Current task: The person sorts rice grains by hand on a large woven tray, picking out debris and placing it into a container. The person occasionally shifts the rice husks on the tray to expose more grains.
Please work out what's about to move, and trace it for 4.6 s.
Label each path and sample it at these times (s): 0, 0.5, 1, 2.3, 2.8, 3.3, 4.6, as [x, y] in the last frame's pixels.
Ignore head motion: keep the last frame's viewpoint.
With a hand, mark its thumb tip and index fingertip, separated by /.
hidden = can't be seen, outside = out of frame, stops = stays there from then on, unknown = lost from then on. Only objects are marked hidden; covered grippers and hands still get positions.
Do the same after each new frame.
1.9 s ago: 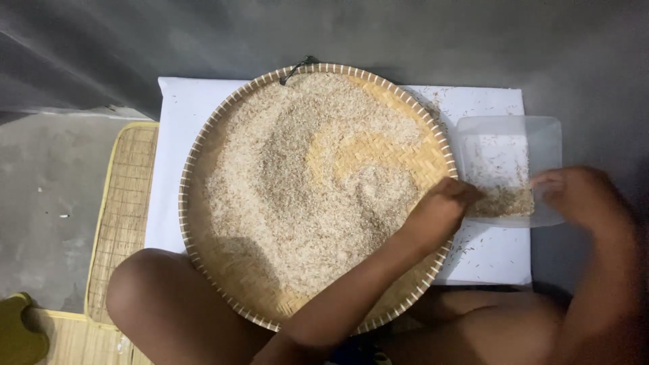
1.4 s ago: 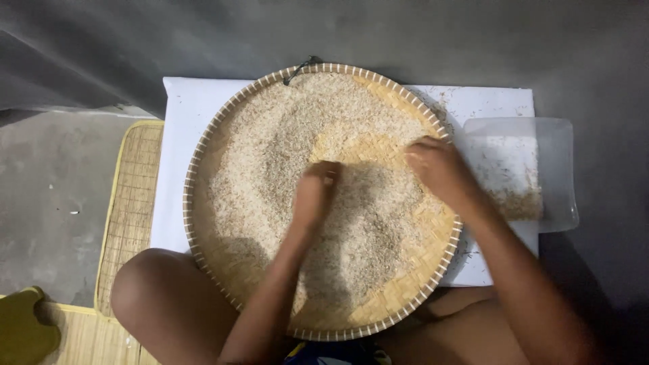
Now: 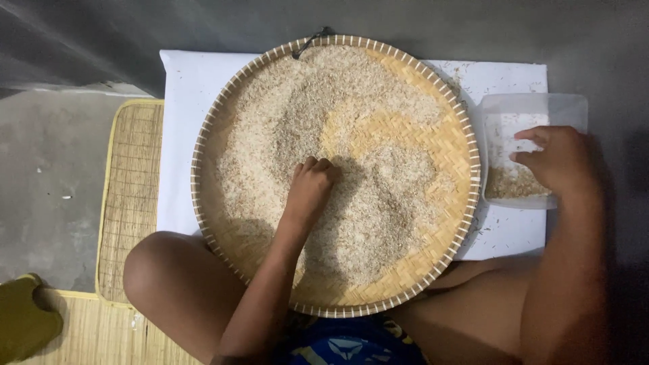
left hand: [332, 179]/[336, 175] [333, 179]/[333, 180] [422, 178]/[423, 176] [299, 88]/[299, 72] [298, 84]/[307, 79] [271, 108]/[276, 101] [288, 125]/[292, 121]
right hand: [519, 163]/[523, 141] [415, 159]/[406, 157] [462, 134]/[460, 132] [337, 97]/[338, 68] [334, 185]/[320, 178] [377, 160]/[369, 156] [340, 124]/[342, 121]

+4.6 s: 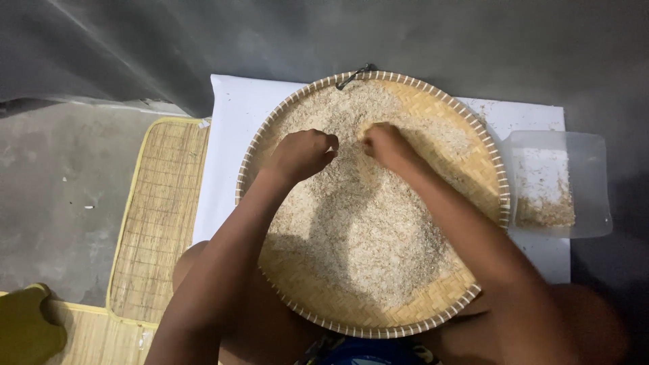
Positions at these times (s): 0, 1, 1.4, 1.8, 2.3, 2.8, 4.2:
left hand: [326, 153]/[329, 150] [336, 173]/[339, 173] [326, 156]/[330, 159] [324, 160]/[328, 164] [323, 167]/[327, 168] [330, 178]/[337, 175] [351, 183]/[349, 179]
right hand: [368, 155]/[370, 152] [427, 153]/[420, 148] [363, 175]/[359, 171] [412, 181]/[406, 177] [402, 200]/[393, 198] [422, 205]/[418, 200] [454, 213]/[465, 208]

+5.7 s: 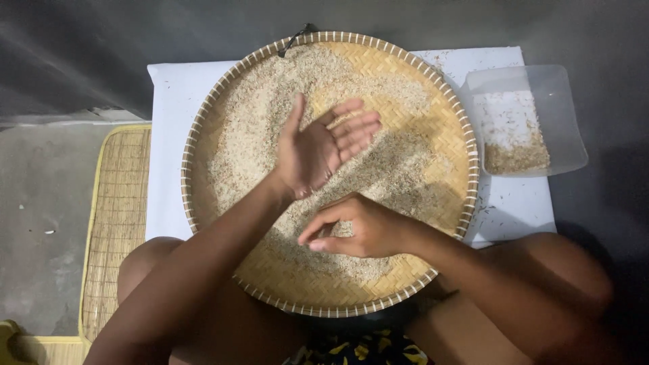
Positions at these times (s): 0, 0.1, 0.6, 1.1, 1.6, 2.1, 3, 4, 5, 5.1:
pile of rice grains: [312, 172] [312, 172] [312, 172] [312, 172] [314, 173] [315, 172] [324, 166] stops
left hand: [294, 91]/[359, 102] [303, 97]/[368, 110] [323, 111]/[372, 124] [348, 139]/[357, 129] [251, 109]/[249, 87] [346, 148]/[359, 129] [308, 125]/[358, 134] [270, 104]/[327, 93] [242, 153]/[246, 114] [225, 141]/[236, 120]
right hand: [315, 245]/[305, 243] [312, 239]/[300, 234] [315, 236]/[316, 241] [375, 166]/[371, 161] [393, 171]/[384, 168] [402, 174]/[394, 171] [369, 154]/[358, 138] [327, 190]/[311, 176] [541, 129]/[526, 102] [526, 117]/[517, 104]

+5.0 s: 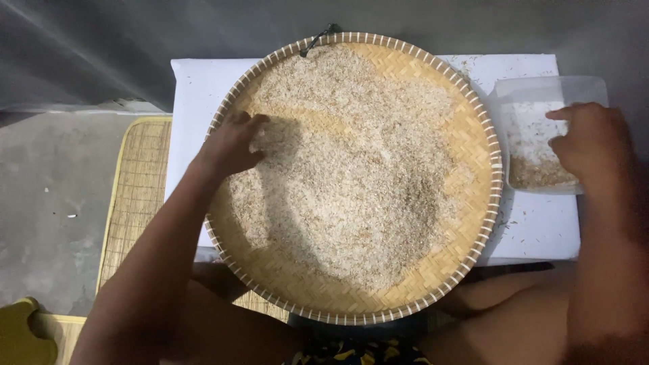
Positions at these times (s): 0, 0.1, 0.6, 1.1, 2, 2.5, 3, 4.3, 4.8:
left hand: [262, 155]/[267, 117] [245, 143]/[258, 122] [263, 126]/[272, 118] [270, 134]/[272, 133] [372, 188]/[386, 182] [366, 160]/[369, 157] [373, 171]/[383, 166] [282, 85]/[277, 83] [287, 98]/[288, 97]
right hand: [568, 148]/[554, 119] [553, 134]/[545, 121] [457, 142]/[457, 124] [375, 156]/[369, 153] [386, 160]/[377, 172] [556, 143]/[538, 127] [493, 156]/[493, 140] [415, 137]/[408, 132] [318, 112]/[315, 107]

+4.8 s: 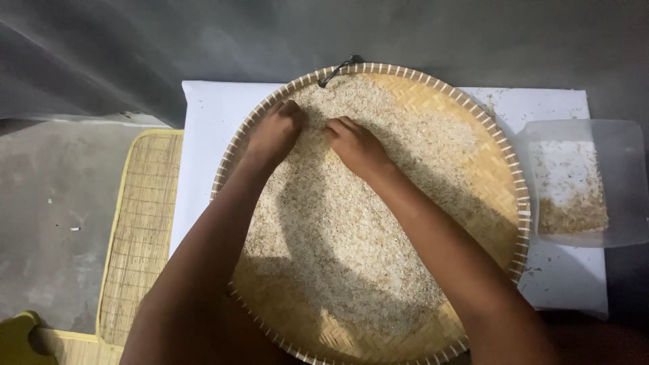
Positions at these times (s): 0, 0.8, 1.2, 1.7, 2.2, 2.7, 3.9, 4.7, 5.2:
left hand: [300, 122]/[301, 121] [402, 194]/[410, 187] [347, 138]/[349, 139] [349, 150]/[358, 149] [449, 219]/[450, 204] [404, 186]/[408, 186] [422, 226]/[437, 227] [412, 207]/[441, 205] [378, 258]/[390, 233]
right hand: [333, 138]/[329, 133] [434, 169]/[435, 182] [522, 167]/[515, 155] [429, 170]/[425, 168] [429, 171]/[428, 184] [556, 200]/[551, 186] [506, 193]/[502, 210] [369, 265]/[360, 247] [394, 134]/[388, 110]

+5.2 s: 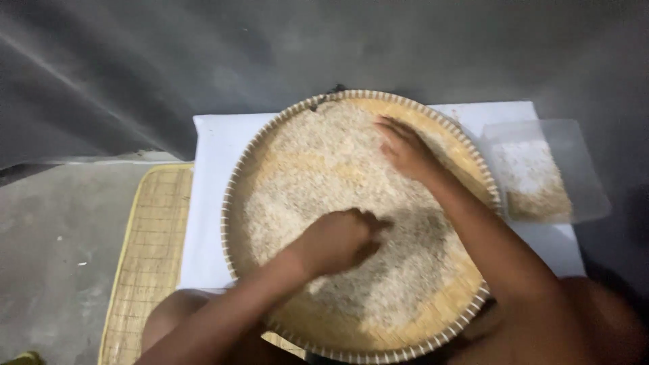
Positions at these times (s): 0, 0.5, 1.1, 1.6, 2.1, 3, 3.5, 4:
left hand: [377, 249]/[386, 228] [330, 250]/[335, 224] [274, 218]/[300, 199] [259, 150]/[261, 146] [275, 138]/[279, 135] [372, 155]/[378, 152] [511, 191]/[520, 187] [314, 144]/[315, 138]
right hand: [381, 147]/[375, 126] [302, 185]/[281, 167] [384, 204]/[371, 200] [337, 155]/[334, 142] [294, 130]/[293, 127] [465, 137]/[460, 131] [570, 177]/[568, 169] [382, 136]/[380, 141]

